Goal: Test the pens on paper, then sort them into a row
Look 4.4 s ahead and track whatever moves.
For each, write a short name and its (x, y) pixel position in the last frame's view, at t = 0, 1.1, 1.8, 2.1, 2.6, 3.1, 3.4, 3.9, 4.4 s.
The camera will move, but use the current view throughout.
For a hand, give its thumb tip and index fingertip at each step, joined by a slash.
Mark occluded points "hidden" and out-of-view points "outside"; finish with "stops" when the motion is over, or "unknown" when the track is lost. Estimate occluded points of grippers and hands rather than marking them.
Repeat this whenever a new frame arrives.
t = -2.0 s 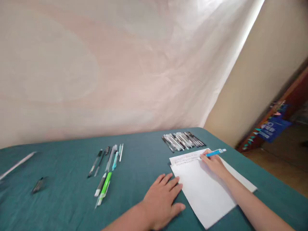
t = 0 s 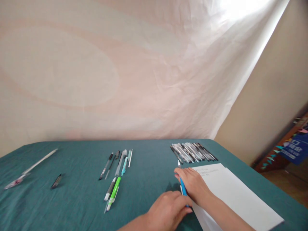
blue and white pen: (183, 185) (204, 147) (207, 150) (208, 152) (209, 155) stops
turquoise pen: (125, 166) (125, 166) (125, 166) (125, 166) (125, 166) (125, 166) (125, 166) (125, 166) (125, 172)
left hand: (191, 211)/(193, 209) (187, 208)/(188, 197) (187, 210)/(186, 202) (186, 213)/(185, 205) (152, 187)/(150, 181) (120, 160)/(122, 160) (122, 164)/(124, 163) (121, 162)/(123, 160) (127, 166)/(127, 160)
right hand: (178, 175)/(175, 176) (203, 150)/(204, 152) (210, 149)/(208, 150) unknown

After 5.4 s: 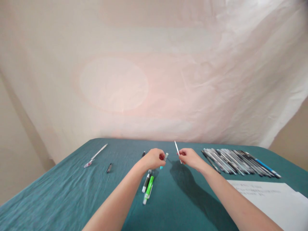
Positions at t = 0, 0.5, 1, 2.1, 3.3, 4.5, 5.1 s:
turquoise pen: (164, 161) (171, 165) (182, 162) (191, 172) (196, 183) (194, 180) (194, 181)
white pen refill: (178, 151) (181, 144) (179, 147) (192, 158) (199, 169) hidden hidden
pale turquoise pen front section: (159, 154) (159, 154) (159, 154) (175, 161) (211, 152) (199, 164) (200, 166)
left hand: (163, 163)/(165, 162) (172, 166)/(172, 166) (184, 163)/(185, 163) (193, 180)/(194, 177) (199, 193)/(199, 192) (196, 191)/(197, 190) (195, 190)/(196, 191)
right hand: (180, 156)/(178, 156) (177, 151)/(177, 150) (185, 139)/(179, 147) (175, 162)/(175, 164) (211, 155)/(205, 151) (198, 171)/(194, 167) (196, 172)/(196, 173)

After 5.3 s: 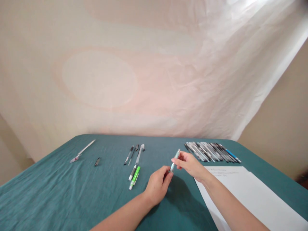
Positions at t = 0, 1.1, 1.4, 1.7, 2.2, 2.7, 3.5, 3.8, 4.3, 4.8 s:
right hand: (173, 160)/(175, 161) (176, 166)/(173, 160) (177, 157)/(173, 153) (177, 157)/(173, 154) (176, 157)/(172, 153) (175, 159)/(172, 157) (174, 159)/(171, 156) (174, 159)/(172, 157) (177, 154)/(172, 154) (178, 153)/(174, 153)

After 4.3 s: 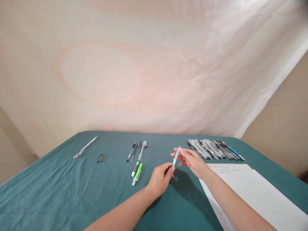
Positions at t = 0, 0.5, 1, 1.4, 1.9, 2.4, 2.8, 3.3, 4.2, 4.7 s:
turquoise pen: (175, 161) (175, 162) (179, 159) (181, 159) (182, 162) (183, 161) (178, 158) (231, 148) (256, 169) (258, 169)
pale turquoise pen front section: (178, 152) (178, 154) (185, 149) (185, 149) (185, 150) (185, 150) (179, 147) (216, 152) (240, 169) (241, 171)
left hand: (174, 168)/(177, 172) (174, 169)/(176, 170) (176, 171)/(178, 162) (177, 174)/(181, 163) (182, 179)/(183, 167) (182, 178)/(187, 170) (179, 173)/(184, 166) (177, 171)/(180, 173) stops
right hand: (180, 151)/(175, 151) (181, 150)/(177, 150) (189, 145)/(185, 145) (189, 144)/(186, 144) (186, 146)/(183, 147) (187, 145)/(183, 146) (181, 157)/(175, 151) (218, 150)/(216, 151) (238, 168)/(240, 173) (239, 168)/(241, 174)

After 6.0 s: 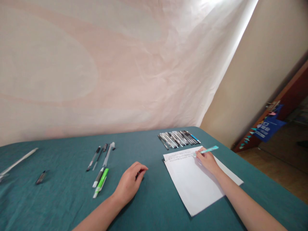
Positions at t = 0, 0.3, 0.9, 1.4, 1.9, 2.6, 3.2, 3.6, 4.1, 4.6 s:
turquoise pen: (208, 150) (207, 150) (198, 156) (145, 162) (139, 163) (137, 157) (156, 141) (152, 146) stops
pale turquoise pen front section: (198, 154) (197, 154) (192, 151) (143, 151) (142, 151) (140, 146) (157, 138) stops
left hand: (145, 171)/(149, 171) (145, 171)/(149, 171) (147, 173)/(148, 173) (152, 187)/(154, 172) (150, 181)/(154, 179) (147, 176)/(151, 165) (145, 178)/(149, 170) (144, 183)/(148, 174) (101, 175)/(98, 171) (105, 188)/(100, 180)
right hand: (196, 153)/(198, 156) (197, 152)/(198, 157) (191, 152)/(188, 149) (144, 160)/(140, 154) (143, 160)/(139, 154) (144, 157)/(145, 159) (162, 144)/(164, 144) (157, 146)/(162, 146) (139, 166)/(141, 167) (140, 166)/(141, 168)

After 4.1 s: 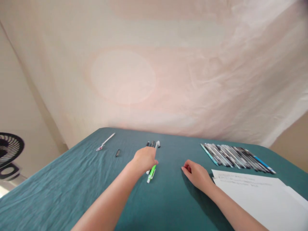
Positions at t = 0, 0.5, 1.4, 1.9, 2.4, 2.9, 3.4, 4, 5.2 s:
green pen barrel with black and white grip: (152, 173) (154, 172) (165, 163) (168, 163) (170, 158) (168, 158) (173, 162) (177, 166) (176, 166)
thin dark pen refill: hidden hidden hidden hidden (179, 159) (177, 156) (189, 156) (185, 157) (183, 157)
left hand: (157, 163)/(155, 159) (158, 175)/(153, 167) (166, 165)/(166, 167) (169, 166)/(168, 166) (177, 161)/(175, 165) (177, 160)/(178, 159) (182, 163)/(183, 166) (186, 169)/(185, 172) (184, 169)/(185, 171)
right hand: (185, 168)/(186, 170) (186, 168)/(187, 171) (186, 167)/(187, 170) outside (187, 222)/(185, 222) (184, 158)/(181, 158) (199, 148)/(195, 149) (187, 153)/(184, 156) (191, 150)/(188, 149)

